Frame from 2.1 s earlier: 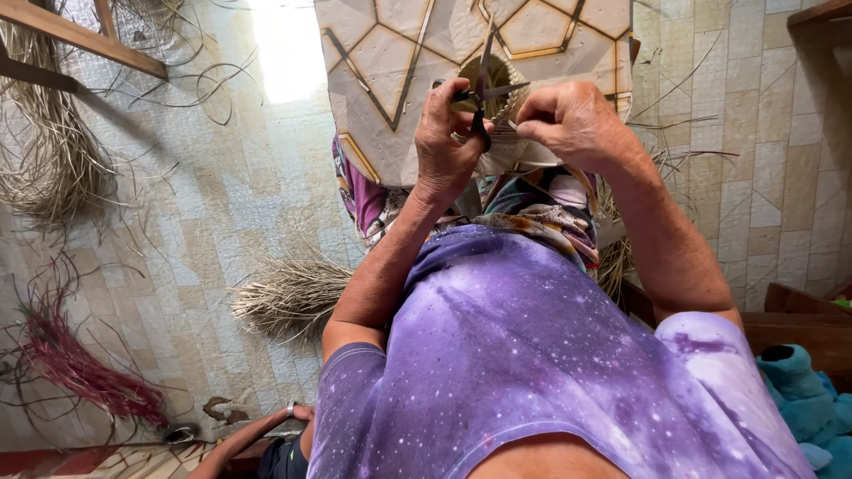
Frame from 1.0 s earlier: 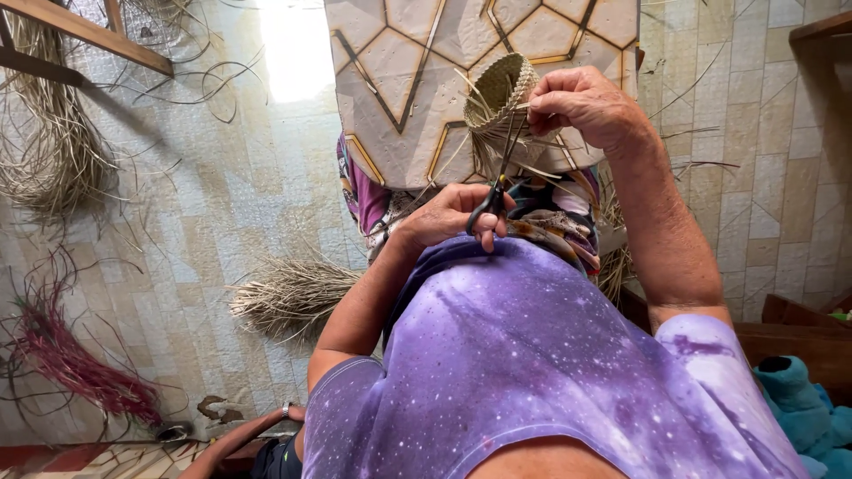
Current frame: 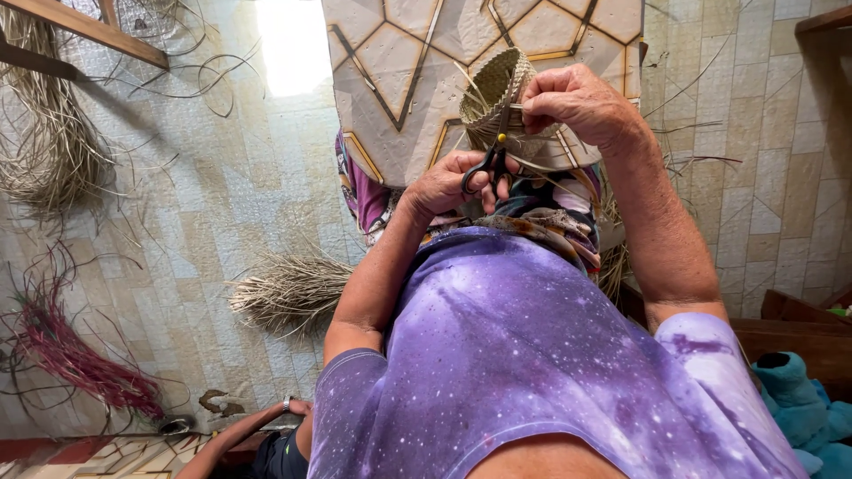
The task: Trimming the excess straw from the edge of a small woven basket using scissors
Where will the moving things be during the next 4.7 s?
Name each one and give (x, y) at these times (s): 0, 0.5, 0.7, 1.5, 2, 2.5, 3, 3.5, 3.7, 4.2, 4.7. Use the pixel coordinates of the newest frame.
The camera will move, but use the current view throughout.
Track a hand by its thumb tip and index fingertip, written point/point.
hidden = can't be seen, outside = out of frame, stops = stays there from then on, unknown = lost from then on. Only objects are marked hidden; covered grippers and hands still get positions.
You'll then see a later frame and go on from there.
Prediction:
black-handled scissors: (501, 142) (491, 150) (423, 74) (449, 77) (427, 73) (441, 80) (437, 66) (393, 73) (401, 55) (447, 42) (384, 54)
small woven straw basket: (499, 98) (499, 98) (507, 102) (488, 110) (488, 110) (514, 110) (505, 114) (518, 91) (517, 78) (510, 84) (506, 80)
left hand: (486, 179)/(512, 169) (477, 188)/(498, 175) (457, 114)/(450, 95) (464, 123)/(441, 77) (449, 114)/(426, 79) (467, 117)/(437, 81) (480, 106)/(432, 51) (443, 107)/(394, 61) (445, 86)/(407, 41) (480, 69)/(458, 26) (438, 76)/(396, 40)
right hand: (527, 108)/(530, 114) (530, 111)/(530, 119) (540, 118)/(538, 125) (525, 101)/(522, 108) (550, 88)/(538, 81) (555, 91)/(535, 63) (509, 167)/(542, 51) (513, 121)/(536, 56) (512, 135)/(542, 43) (498, 125)/(525, 70) (535, 147)/(554, 58)

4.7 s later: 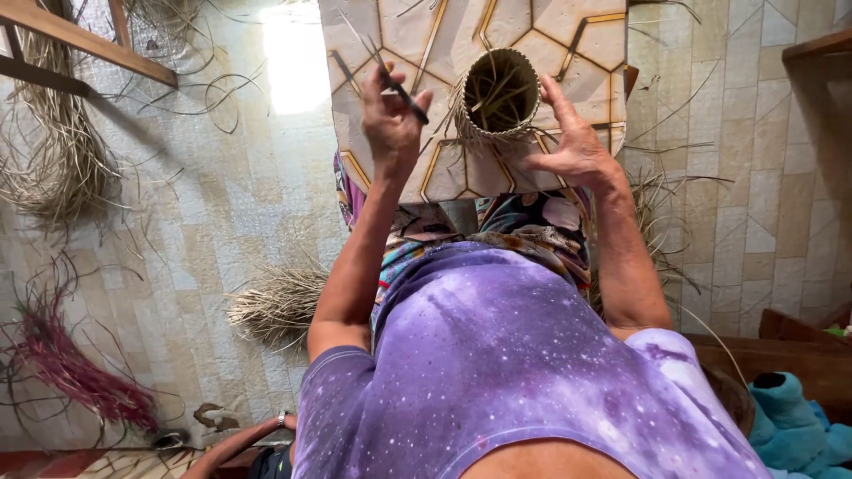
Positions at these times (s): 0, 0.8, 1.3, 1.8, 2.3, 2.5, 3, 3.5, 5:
black-handled scissors: (386, 73) (471, 87) (470, 95) (463, 139) (485, 180) (484, 170) (485, 161) (485, 159) (480, 88)
small woven straw basket: (498, 98) (494, 108) (496, 116) (498, 119) (493, 121) (492, 121) (490, 121) (487, 121) (496, 132)
left hand: (435, 93)/(397, 61) (484, 132)/(463, 83) (491, 140)/(469, 94) (479, 188)/(487, 150) (478, 218)/(500, 206) (476, 206)/(497, 195) (473, 197)/(496, 186) (473, 194)/(496, 186) (473, 130)/(469, 87)
right hand: (526, 161)/(542, 79) (526, 120)/(523, 114) (519, 126)/(518, 131) (515, 120)/(516, 127) (518, 119)/(519, 126) (518, 120)/(518, 126) (515, 126)/(519, 132) (515, 127)/(517, 133) (495, 149)/(517, 120)

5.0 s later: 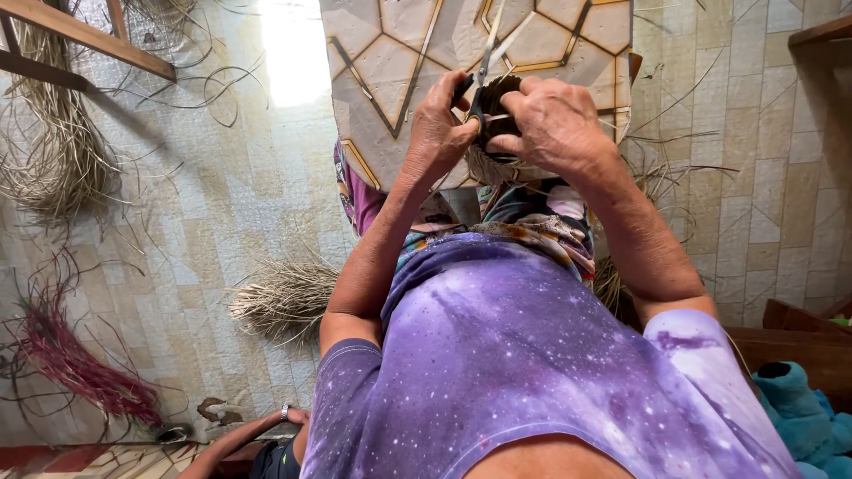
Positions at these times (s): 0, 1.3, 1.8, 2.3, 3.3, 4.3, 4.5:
black-handled scissors: (481, 76) (458, 80) (415, 71) (419, 61) (427, 60) (346, 67) (356, 78)
small woven straw basket: (498, 122) (497, 141) (521, 142) stops
loose straw strand: hidden hidden hidden hidden outside outside (503, 15)
left hand: (474, 121)/(469, 76) (459, 126)/(437, 75) (426, 113)/(401, 74) (421, 94)/(404, 62) (431, 90)/(414, 57) (379, 97)/(340, 74) (384, 90)/(368, 71)
right hand: (497, 140)/(520, 109) (500, 90)/(506, 105) outside outside outside (531, 4)/(529, 16) outside/(538, 9)

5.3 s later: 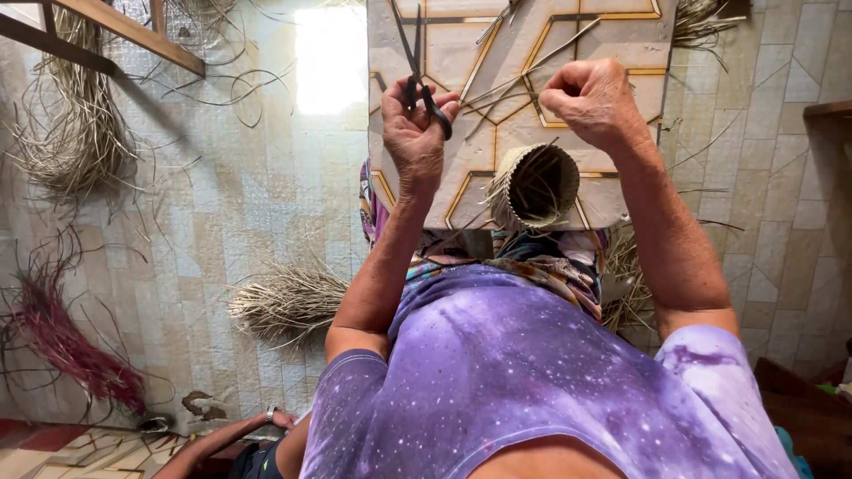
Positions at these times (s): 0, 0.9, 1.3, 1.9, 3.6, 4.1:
black-handled scissors: (417, 77) (451, 87) (437, 91) (439, 99) (435, 125) (552, 208)
loose straw strand: (530, 72) (530, 72) (559, 51) (546, 72) hidden hidden
left hand: (455, 109)/(414, 79) (477, 126)/(449, 93) (462, 125)/(450, 101) (463, 138)/(438, 106) (463, 149)/(446, 126) (520, 221)/(536, 179)
right hand: (550, 98)/(545, 101) (536, 92)/(517, 70) (486, 114)/(485, 107) (610, 23)/(606, 37) (635, 68)/(636, 66) (578, 199)/(583, 171)

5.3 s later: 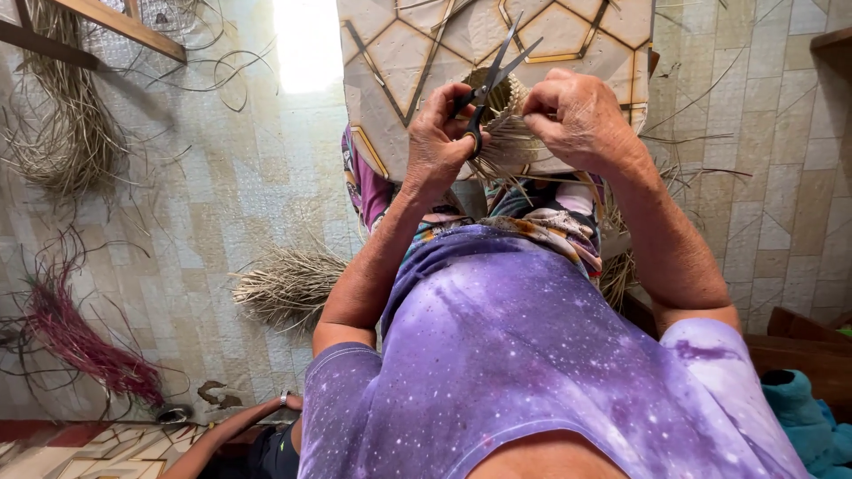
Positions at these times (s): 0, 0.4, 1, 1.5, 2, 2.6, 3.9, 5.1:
black-handled scissors: (486, 89) (489, 88) (487, 87) (482, 146) (503, 166) (503, 144) (432, 73) (472, 68)
small woven straw basket: (501, 117) (511, 118) (513, 110) (516, 103) (513, 102) (507, 103) (511, 106) (516, 100)
left hand: (483, 140)/(469, 90) (490, 135)/(477, 86) (493, 132)/(479, 89) (482, 187)/(501, 161) (493, 202)/(512, 195) (491, 180)/(515, 171) (464, 102)/(454, 86) (485, 109)/(473, 77)
right hand: (531, 119)/(529, 120) (531, 119)/(536, 120) (532, 108)/(532, 114) (538, 100)/(537, 104) (539, 98)/(538, 104) (528, 105)/(533, 112) (541, 119)/(540, 128) (548, 140)/(552, 127)

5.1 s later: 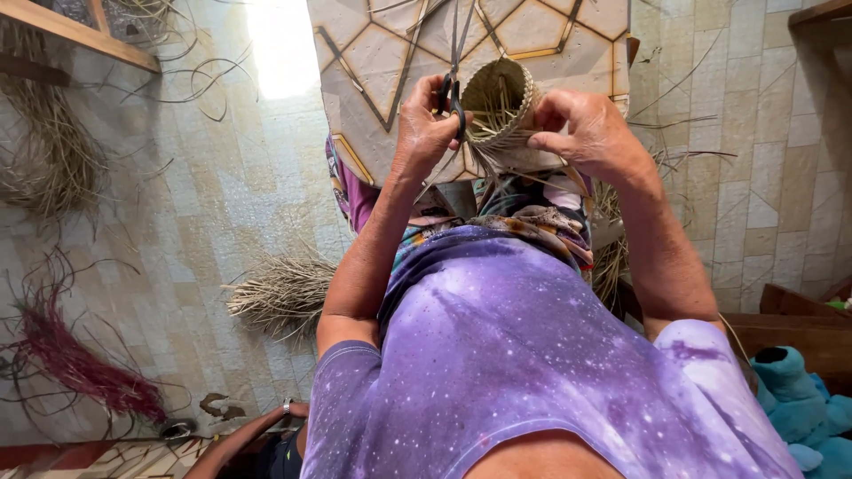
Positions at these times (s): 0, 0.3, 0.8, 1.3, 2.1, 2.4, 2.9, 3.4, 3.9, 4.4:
black-handled scissors: (453, 76) (440, 82) (500, 88) (510, 80) (489, 176) (489, 172) (496, 148) (497, 140) (499, 137) (491, 133)
small woven straw basket: (498, 106) (496, 103) (514, 112) (511, 114) (504, 92) stops
left hand: (468, 116)/(454, 85) (466, 113)/(428, 72) (495, 133)/(477, 77) (497, 129)/(485, 74) (482, 213)/(503, 191) (482, 208)/(502, 194) (482, 186)/(497, 175) (479, 175)/(502, 167) (485, 172)/(506, 164) (481, 173)/(499, 163)
right hand: (533, 145)/(536, 131) (532, 137)/(535, 132) (531, 124)/(527, 122) (535, 120)/(536, 124) (535, 103)/(537, 107) (535, 104)/(537, 108) (530, 104)/(533, 109) stops

